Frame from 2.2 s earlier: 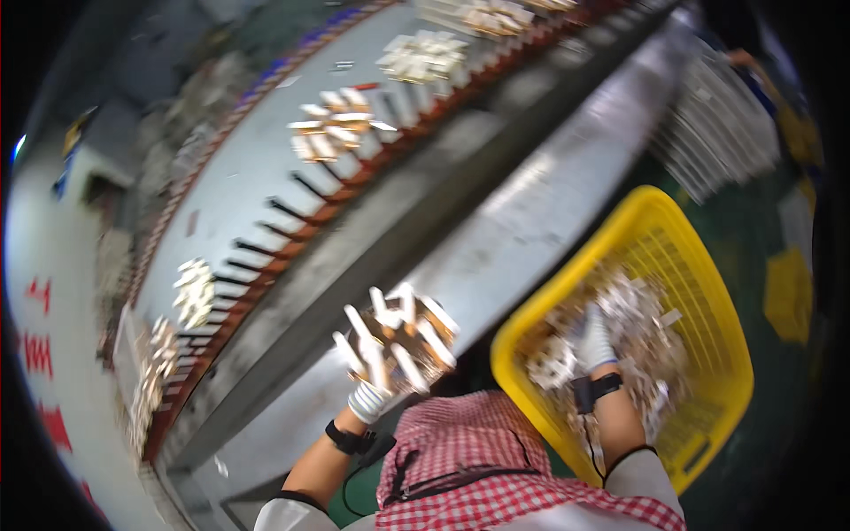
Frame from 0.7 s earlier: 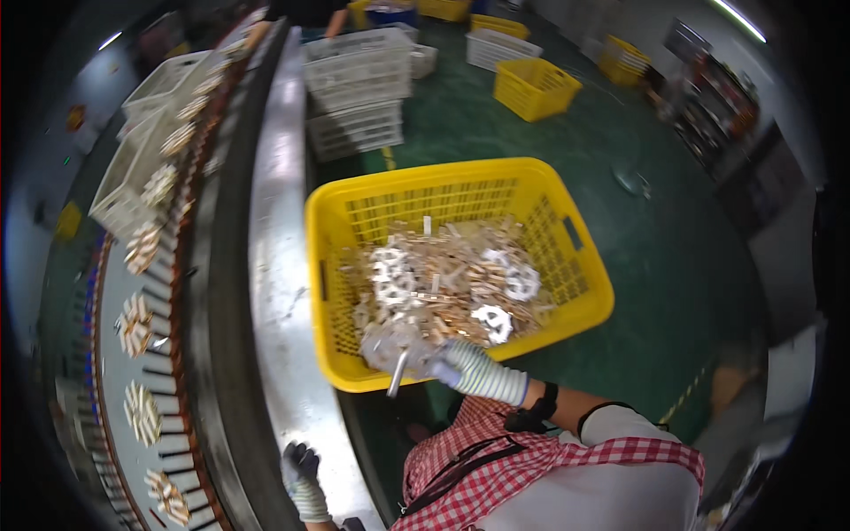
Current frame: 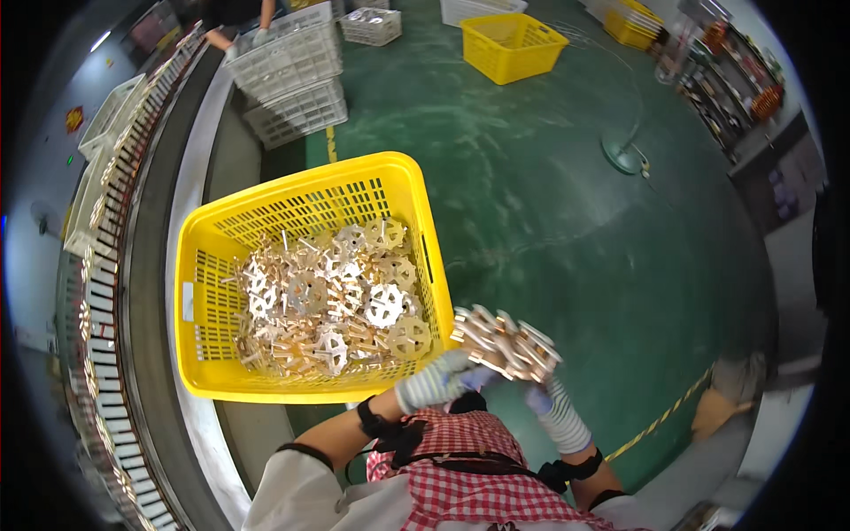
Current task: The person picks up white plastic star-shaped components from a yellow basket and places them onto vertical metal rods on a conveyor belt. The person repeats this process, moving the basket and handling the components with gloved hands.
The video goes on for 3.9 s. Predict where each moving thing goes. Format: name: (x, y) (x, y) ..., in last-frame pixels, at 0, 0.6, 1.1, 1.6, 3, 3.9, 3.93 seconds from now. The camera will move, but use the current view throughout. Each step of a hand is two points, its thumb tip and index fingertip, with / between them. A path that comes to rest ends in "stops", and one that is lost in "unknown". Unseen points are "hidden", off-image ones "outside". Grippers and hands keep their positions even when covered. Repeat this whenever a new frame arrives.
star-shaped component with white prongs: (505, 342) (615, 313) (554, 198) (420, 179) (419, 254) (379, 188) (378, 182)
star-shaped component with white prongs: hidden hidden hidden (385, 330) (350, 277) (372, 370) (374, 371)
left hand: (489, 376)/(499, 366) (390, 352)/(381, 351) (395, 437)/(395, 436) (377, 361)/(372, 349) (384, 282)/(360, 270) (394, 361)/(377, 347) (395, 362)/(377, 347)
right hand: (516, 388)/(531, 349) (630, 295)/(598, 284) (549, 205)/(542, 210) (424, 173)/(397, 189) (390, 264)/(369, 263) (378, 164)/(350, 181) (378, 171)/(352, 180)

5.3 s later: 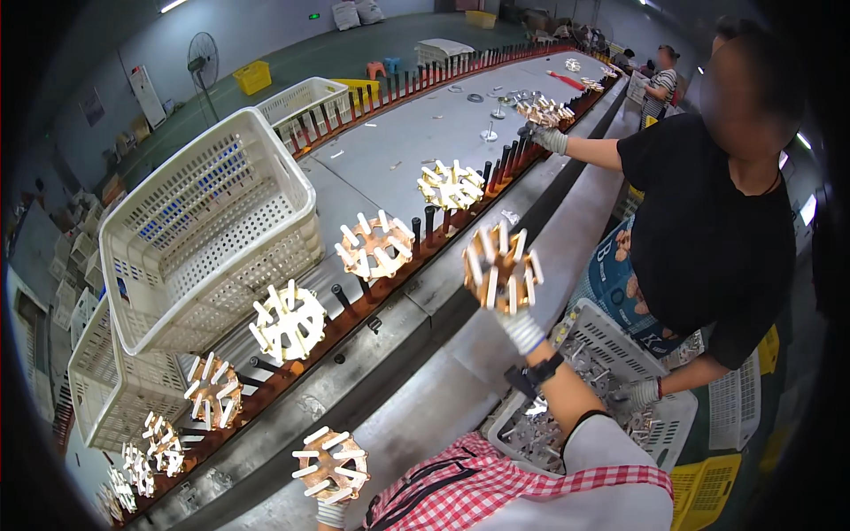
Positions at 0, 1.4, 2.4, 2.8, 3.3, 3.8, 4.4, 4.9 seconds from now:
star-shaped component with white prongs: (502, 265) (440, 211) (336, 289) stops
star-shaped component with white prongs: (331, 465) (369, 445) (516, 289) (529, 249) (519, 309) (450, 318) (432, 319) (432, 319)
star-shaped component with white prongs: hidden hidden hidden hidden hidden hidden (514, 371) (520, 392)
left hand: (297, 451)/(325, 436) (359, 439)/(382, 422) (358, 476)/(359, 471) (362, 494)/(363, 491) (372, 508)/(375, 506) (339, 465)/(342, 464) (481, 411)/(485, 414) (504, 430)/(510, 427)
right hand: (485, 272)/(485, 248) (443, 249)/(444, 244) (500, 327)/(489, 307) (513, 275)/(520, 247) (507, 319)/(507, 306) (450, 345)/(449, 342) (506, 385)/(512, 384) (511, 434)/(517, 418)

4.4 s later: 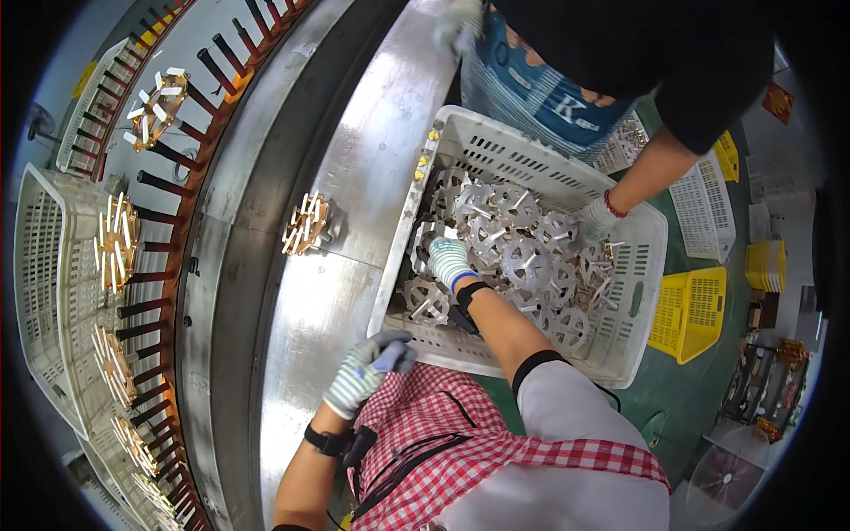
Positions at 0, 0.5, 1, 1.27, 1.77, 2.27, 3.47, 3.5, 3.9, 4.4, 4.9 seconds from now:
star-shaped component with white prongs: (432, 246) (425, 329) (302, 347) (297, 317) (298, 333) stops
star-shaped component with white prongs: hidden hidden hidden hidden outside (123, 327) (185, 483) stops
star-shaped component with white prongs: hidden hidden hidden hidden hidden hidden (443, 320) (443, 321) (451, 436) (368, 466) outside
left hand: (400, 343)/(409, 336) (434, 353)/(443, 340) (318, 346)/(321, 337) (315, 326)/(313, 321) (378, 394)/(359, 360) (182, 297)/(178, 290) (279, 380)/(270, 365) (305, 378)/(296, 361) (415, 376)/(415, 362) (388, 386)/(378, 360) (358, 395)/(333, 370)
right hand: (432, 259)/(438, 253) (442, 360)/(442, 341) (537, 277)/(541, 270) (553, 265)/(552, 254) (381, 392)/(353, 352) (447, 356)/(436, 347) (444, 291)/(450, 276) (443, 293)/(449, 277) (439, 373)/(441, 347) (518, 311)/(525, 296) (525, 298)/(516, 289)

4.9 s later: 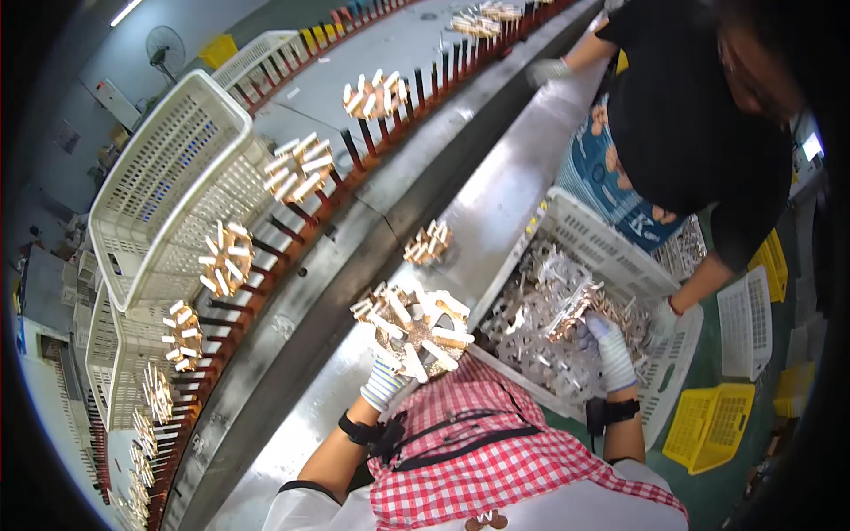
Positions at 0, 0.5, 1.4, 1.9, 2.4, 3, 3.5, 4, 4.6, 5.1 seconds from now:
star-shaped component with white prongs: (418, 332) (377, 314) (396, 192) (350, 141) (318, 172) (390, 173) (390, 173) (390, 173) hidden hidden
star-shaped component with white prongs: (574, 309) (510, 332) (579, 306) (612, 327) (578, 312) (639, 224) (622, 200) (536, 254) (401, 292) (336, 368)
star-shaped component with white prongs: hidden hidden hidden hidden hidden hidden hidden (597, 302) (612, 341) (482, 307)
left hand: (433, 355)/(425, 322) (417, 323)/(406, 288) (414, 236)/(413, 213) (359, 168)/(356, 160) (323, 202)/(319, 209) (461, 362)/(463, 328) (445, 319)/(448, 308) (406, 324)/(408, 316) (393, 358)/(409, 347) (360, 375)/(360, 373)
right hand: (588, 324)/(581, 320) (493, 359)/(493, 335) (563, 302)/(548, 278) (587, 334)/(573, 326) (544, 329)/(532, 316) (474, 345)/(465, 324) (537, 350)/(540, 346) (583, 331)/(582, 328) (607, 354)/(615, 346) (515, 341)/(513, 317)

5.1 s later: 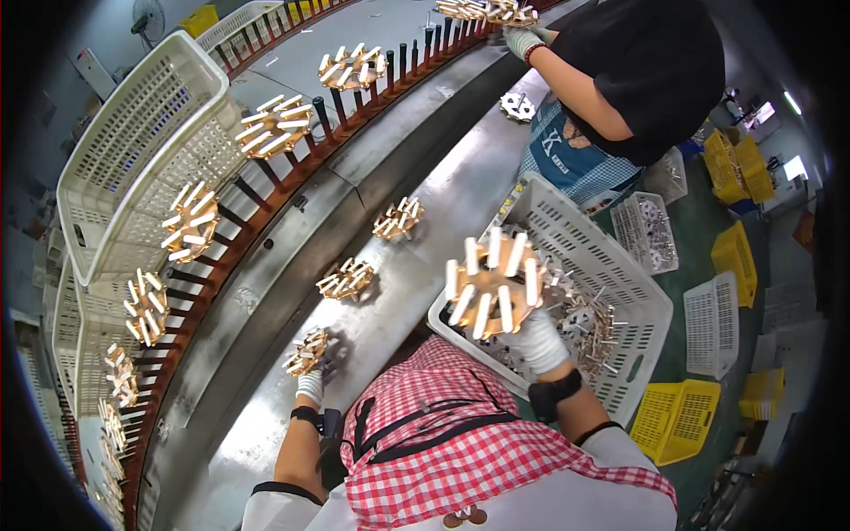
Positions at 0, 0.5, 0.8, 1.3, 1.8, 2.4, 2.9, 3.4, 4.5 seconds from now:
star-shaped component with white prongs: (308, 352) (324, 331) stops
star-shaped component with white prongs: (494, 281) (388, 333) (363, 327) (371, 332) (306, 233) (251, 147) (222, 210) (175, 259) (175, 259)
star-shaped component with white prongs: hidden hidden (450, 312) (468, 321) (495, 307) (575, 333) (514, 309) (472, 293) (443, 279)
left hand: (327, 356)/(327, 353) (335, 349)/(336, 344) (328, 371)/(328, 360) (338, 368)/(320, 345) (343, 255)/(352, 229) (276, 167)/(264, 157) (247, 216)/(232, 208) (442, 338)/(447, 305) (395, 278)/(372, 243)
right hand: (501, 320)/(499, 295) (419, 334)/(408, 293) (424, 339)/(411, 311) (429, 319)/(422, 295) (494, 305)/(470, 291) (537, 315)/(510, 317) (497, 309)/(476, 305) (440, 302)/(437, 275) (468, 285)/(466, 257)

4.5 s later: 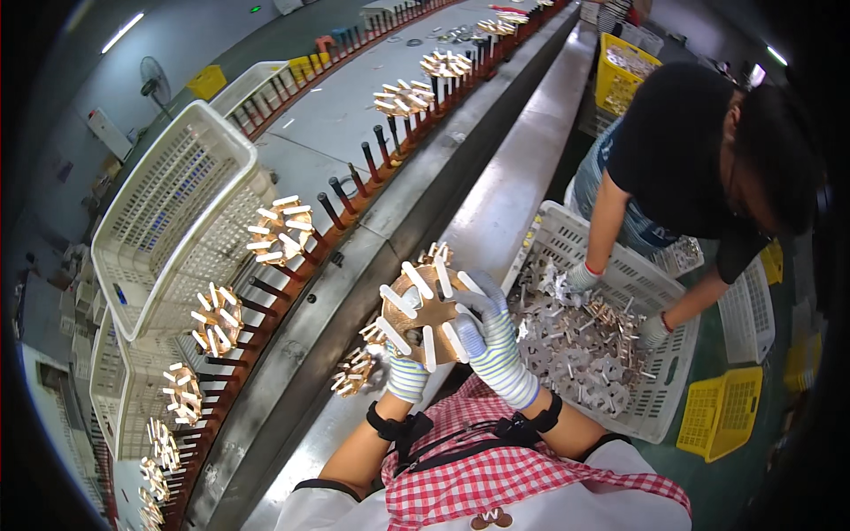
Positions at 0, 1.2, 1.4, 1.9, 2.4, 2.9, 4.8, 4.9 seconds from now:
star-shaped component with white prongs: (428, 315) (312, 239) (312, 239) (312, 239) (312, 239) hidden hidden hidden
star-shaped component with white prongs: hidden hidden (529, 346) (469, 337) (400, 344) (332, 275) (225, 304) (225, 304)
star-shaped component with white prongs: hidden hidden hidden hidden hidden hidden (460, 302) (443, 315)
left hand: (409, 318)/(390, 291) (343, 287)/(331, 277) (458, 349)/(465, 345) (479, 380)/(487, 350) (410, 351)/(420, 352) (351, 277)/(378, 271) (266, 320)/(274, 319) (303, 335)/(323, 331)
right hand: (462, 318)/(459, 295) (506, 379)/(507, 374) (526, 348)/(525, 355) (507, 386)/(496, 384) (546, 334)/(548, 324) (577, 338)/(574, 333) (493, 311)/(466, 302) (470, 335)/(445, 319)

